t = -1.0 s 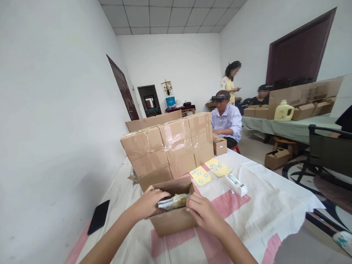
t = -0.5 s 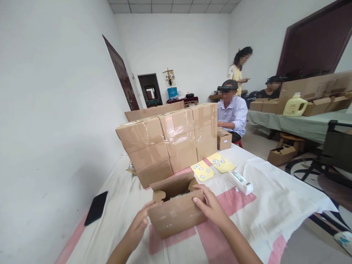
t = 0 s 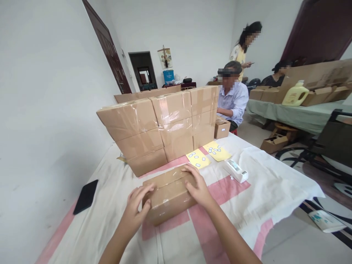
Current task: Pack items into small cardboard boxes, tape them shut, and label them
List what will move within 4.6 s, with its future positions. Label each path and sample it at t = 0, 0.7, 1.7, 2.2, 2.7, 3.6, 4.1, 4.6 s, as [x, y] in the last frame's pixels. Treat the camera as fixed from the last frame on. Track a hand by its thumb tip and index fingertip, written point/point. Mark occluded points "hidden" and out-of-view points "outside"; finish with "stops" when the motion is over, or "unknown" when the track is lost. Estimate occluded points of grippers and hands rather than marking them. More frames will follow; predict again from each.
small cardboard box with taped flaps: [169, 195] [169, 184] [178, 166] [177, 164] stops
left hand: [147, 197]/[151, 182] [168, 193]/[165, 177] [176, 174]/[175, 166] [173, 174]/[173, 164] [172, 172]/[172, 163] stops
right hand: [187, 182]/[184, 167] [242, 165]/[241, 166] [235, 167]/[235, 163] [238, 172]/[237, 167] [236, 169]/[236, 165] [234, 159]/[236, 164] [230, 158]/[234, 165] [232, 167]/[242, 169]

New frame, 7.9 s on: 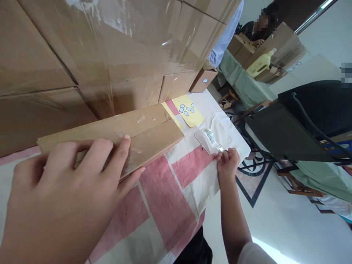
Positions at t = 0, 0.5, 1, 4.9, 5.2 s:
right hand: [227, 148]/[229, 155] [223, 146]/[226, 144] [220, 146]/[223, 145] [221, 149]/[225, 148] [220, 149]/[227, 152]

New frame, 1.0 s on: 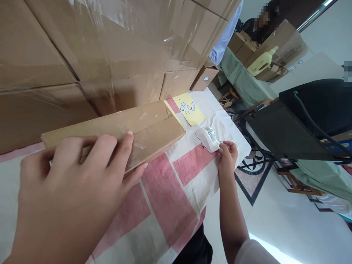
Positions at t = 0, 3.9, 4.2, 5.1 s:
small cardboard box with taped flaps: hidden [109, 155] [109, 155] [125, 145]
strip of clear tape: hidden [218, 150] [219, 149] [180, 169]
right hand: [221, 144]/[224, 143] [221, 147]/[226, 147] [221, 147]/[227, 150] [180, 169]/[183, 171]

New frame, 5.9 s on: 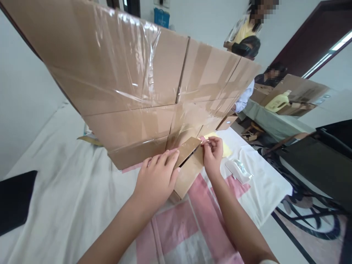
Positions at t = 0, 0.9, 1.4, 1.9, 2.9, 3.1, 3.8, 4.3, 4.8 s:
small cardboard box with taped flaps: [184, 167] [189, 162] [189, 162] [190, 162] [189, 163] [190, 163] [181, 165] [182, 166] [177, 173]
strip of clear tape: [203, 141] [207, 146] [206, 147] [206, 147] [206, 147] [206, 148] [200, 153] [201, 153] [187, 146]
left hand: [175, 167]/[178, 153] [194, 158]/[194, 150] [193, 158]/[192, 149] [195, 162]/[196, 155] [196, 162]/[194, 155] [193, 161]/[194, 156] [187, 158]/[193, 157] [189, 159]/[193, 158] [180, 148]/[184, 146]
right hand: [205, 142]/[208, 139] [211, 148]/[212, 147] [210, 149]/[211, 147] [211, 149]/[211, 148] [210, 149]/[210, 147] [209, 149]/[212, 146] [206, 154]/[208, 150] [204, 154]/[208, 150] [198, 144]/[205, 126]

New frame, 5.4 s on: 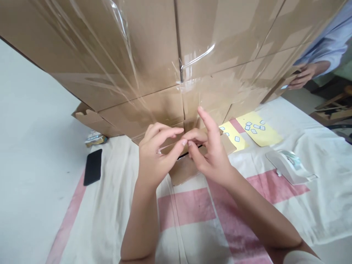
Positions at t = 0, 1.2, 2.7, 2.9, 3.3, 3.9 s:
small cardboard box with taped flaps: [186, 163] [192, 156] [194, 159] [194, 159] [191, 158] [188, 157]
strip of clear tape: [186, 141] [189, 149] [191, 148] [191, 148] [190, 146] [188, 146]
left hand: [182, 138]/[185, 135] [186, 149]/[185, 153] [188, 152]/[187, 149] [187, 151]/[185, 149] [189, 146]/[182, 140] [189, 144]/[181, 141]
right hand: [188, 144]/[196, 108] [195, 142]/[188, 137] stops

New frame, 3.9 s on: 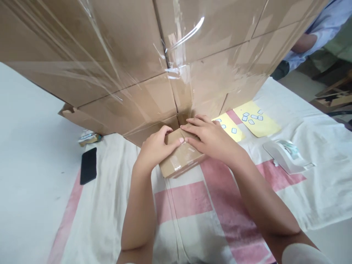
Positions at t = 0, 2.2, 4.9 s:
small cardboard box with taped flaps: [183, 152] [297, 78] [351, 76]
small cardboard box with ragged edges: [80, 119] hidden outside
left hand: [183, 137]/[175, 136] [194, 140]/[195, 141] unknown
right hand: [188, 135]/[181, 129] [297, 80]/[309, 68] outside

